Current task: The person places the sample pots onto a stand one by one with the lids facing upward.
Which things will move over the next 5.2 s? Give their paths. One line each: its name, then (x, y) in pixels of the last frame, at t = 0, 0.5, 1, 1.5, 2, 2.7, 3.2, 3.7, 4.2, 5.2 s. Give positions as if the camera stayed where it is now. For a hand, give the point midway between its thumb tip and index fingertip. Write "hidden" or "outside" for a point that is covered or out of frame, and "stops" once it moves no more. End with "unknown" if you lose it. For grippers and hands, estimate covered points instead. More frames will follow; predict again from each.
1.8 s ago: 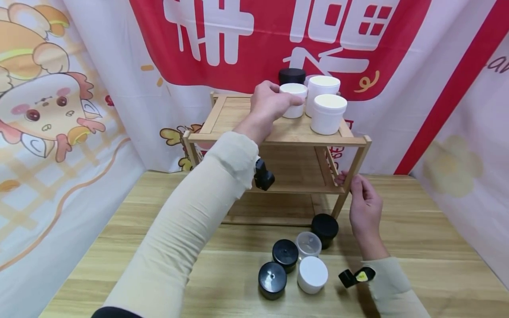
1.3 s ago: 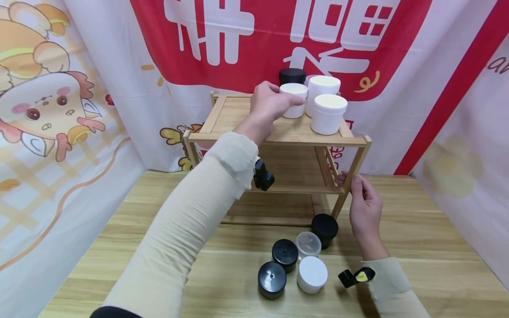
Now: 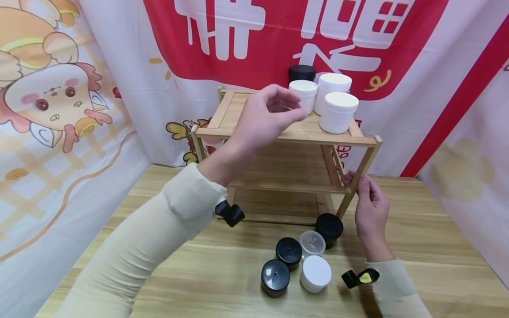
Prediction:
left hand: (299, 106) (304, 154) (297, 204) (289, 228) (287, 231) (279, 239) (277, 241) (280, 246) stops

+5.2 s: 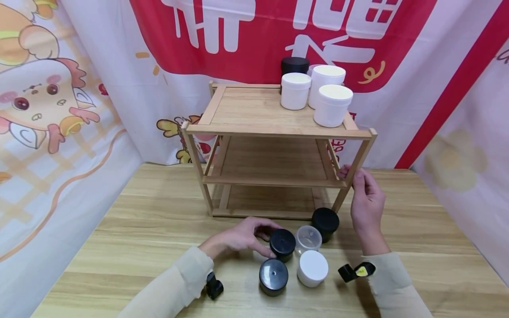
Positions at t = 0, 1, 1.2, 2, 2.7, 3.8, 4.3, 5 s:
black sample pot: (282, 245) (275, 210) (275, 203) (270, 180) (279, 160) (283, 116) (287, 104) (295, 105)
left hand: (275, 242) (269, 208) (269, 201) (264, 177) (273, 154) (277, 109) (281, 97) (288, 97)

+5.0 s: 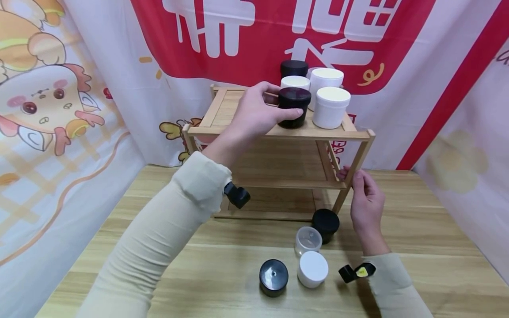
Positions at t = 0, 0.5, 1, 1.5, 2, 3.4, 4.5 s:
left hand: (287, 100) (289, 102) (289, 100) (289, 102) (281, 95) (261, 228) (272, 271)

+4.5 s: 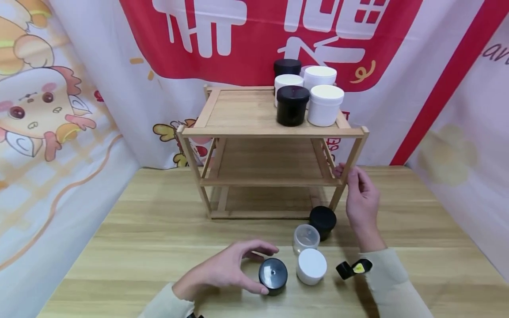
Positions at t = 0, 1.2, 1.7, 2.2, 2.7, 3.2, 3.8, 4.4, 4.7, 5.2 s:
black sample pot: (273, 276) (273, 276) (273, 277) (274, 277) (273, 278) (272, 277) (266, 260) (252, 217) (243, 182) (235, 107)
left hand: (269, 268) (268, 272) (269, 275) (271, 277) (270, 278) (269, 277) (266, 258) (251, 215) (243, 179) (234, 101)

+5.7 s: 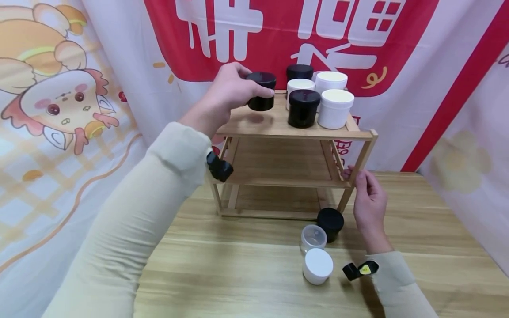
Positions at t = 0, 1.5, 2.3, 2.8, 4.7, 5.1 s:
black sample pot: (261, 91) (268, 91) (270, 89) (272, 88) stops
left hand: (258, 84) (262, 81) (265, 81) (266, 79) (268, 83) (264, 73)

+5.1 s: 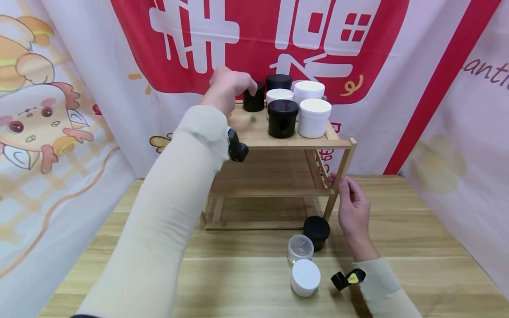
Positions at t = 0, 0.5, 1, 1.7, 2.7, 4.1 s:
clear sample pot: (300, 249) (300, 249) (300, 249) (300, 249) (301, 249) (279, 206)
left hand: (242, 82) (239, 68) (279, 162) (285, 222) (295, 247) (275, 206)

